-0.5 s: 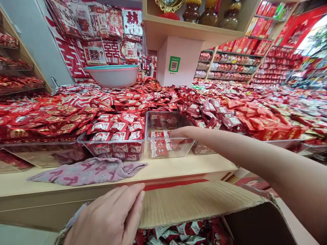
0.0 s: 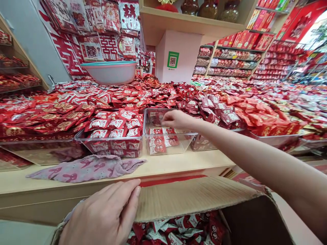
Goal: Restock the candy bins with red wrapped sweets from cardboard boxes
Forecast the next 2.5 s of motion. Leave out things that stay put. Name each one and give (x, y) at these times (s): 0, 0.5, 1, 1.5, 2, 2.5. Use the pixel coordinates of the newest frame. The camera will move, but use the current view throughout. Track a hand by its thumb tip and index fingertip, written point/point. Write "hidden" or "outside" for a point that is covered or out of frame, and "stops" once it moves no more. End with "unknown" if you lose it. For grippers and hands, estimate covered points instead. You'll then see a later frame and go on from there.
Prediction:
red and white wrapped candy: hidden hidden hidden (197, 229) (191, 198) (195, 198)
left hand: (139, 197)/(140, 184) (143, 196)/(142, 183) (142, 197)/(143, 183) (185, 225)/(186, 218) (177, 196)/(167, 167) (184, 190)/(167, 165)
right hand: (166, 128)/(166, 129) outside outside outside/(193, 215) (207, 183)/(197, 173) (213, 215)/(216, 216)

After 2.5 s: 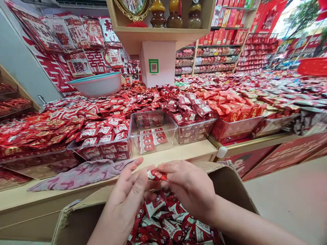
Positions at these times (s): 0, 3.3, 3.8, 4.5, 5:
left hand: (147, 170)/(142, 158) (128, 179)/(130, 171) stops

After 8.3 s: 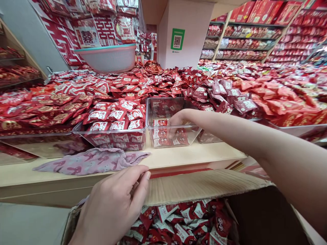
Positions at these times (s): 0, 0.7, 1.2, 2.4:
left hand: (147, 179)/(149, 171) (150, 181)/(149, 174) (152, 192)/(152, 179) (187, 197)/(182, 184)
right hand: (173, 141)/(173, 140) outside/(164, 227) outside/(166, 238) (194, 202)/(187, 182)

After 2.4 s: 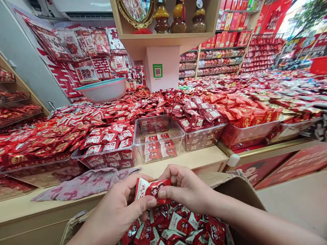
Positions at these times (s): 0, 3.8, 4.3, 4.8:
right hand: (157, 194)/(161, 185) (147, 142)/(152, 138) (120, 133)/(126, 149) outside

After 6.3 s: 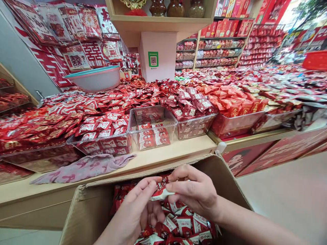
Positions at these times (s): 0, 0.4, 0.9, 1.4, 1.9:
red and white wrapped candy: (162, 193) (161, 181) (165, 180) (155, 178) (158, 198)
left hand: (154, 179)/(161, 178) (158, 179)/(153, 178) (161, 185)/(157, 182) (156, 174)/(154, 164) (157, 199)/(147, 164)
right hand: (171, 201)/(167, 188) (170, 165)/(175, 180) (171, 167)/(171, 178) (166, 171)/(168, 182) (162, 184)/(164, 184)

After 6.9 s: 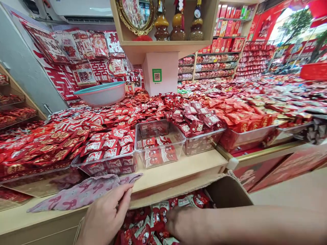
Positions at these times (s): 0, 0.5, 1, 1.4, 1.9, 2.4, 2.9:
red and white wrapped candy: hidden hidden (168, 220) (173, 217) (175, 226) (174, 217) (164, 138)
left hand: (129, 194)/(132, 186) (134, 210)/(141, 200) (169, 222)/(170, 207) (164, 204)/(172, 207) (185, 237)/(179, 232) (168, 219)/(167, 214) (121, 195)/(120, 184)
right hand: outside/(177, 235) (183, 236)/(177, 230) (178, 232)/(171, 209) (180, 210)/(181, 233) (174, 238)/(169, 220) (180, 211)/(184, 211) (167, 138)/(167, 134)

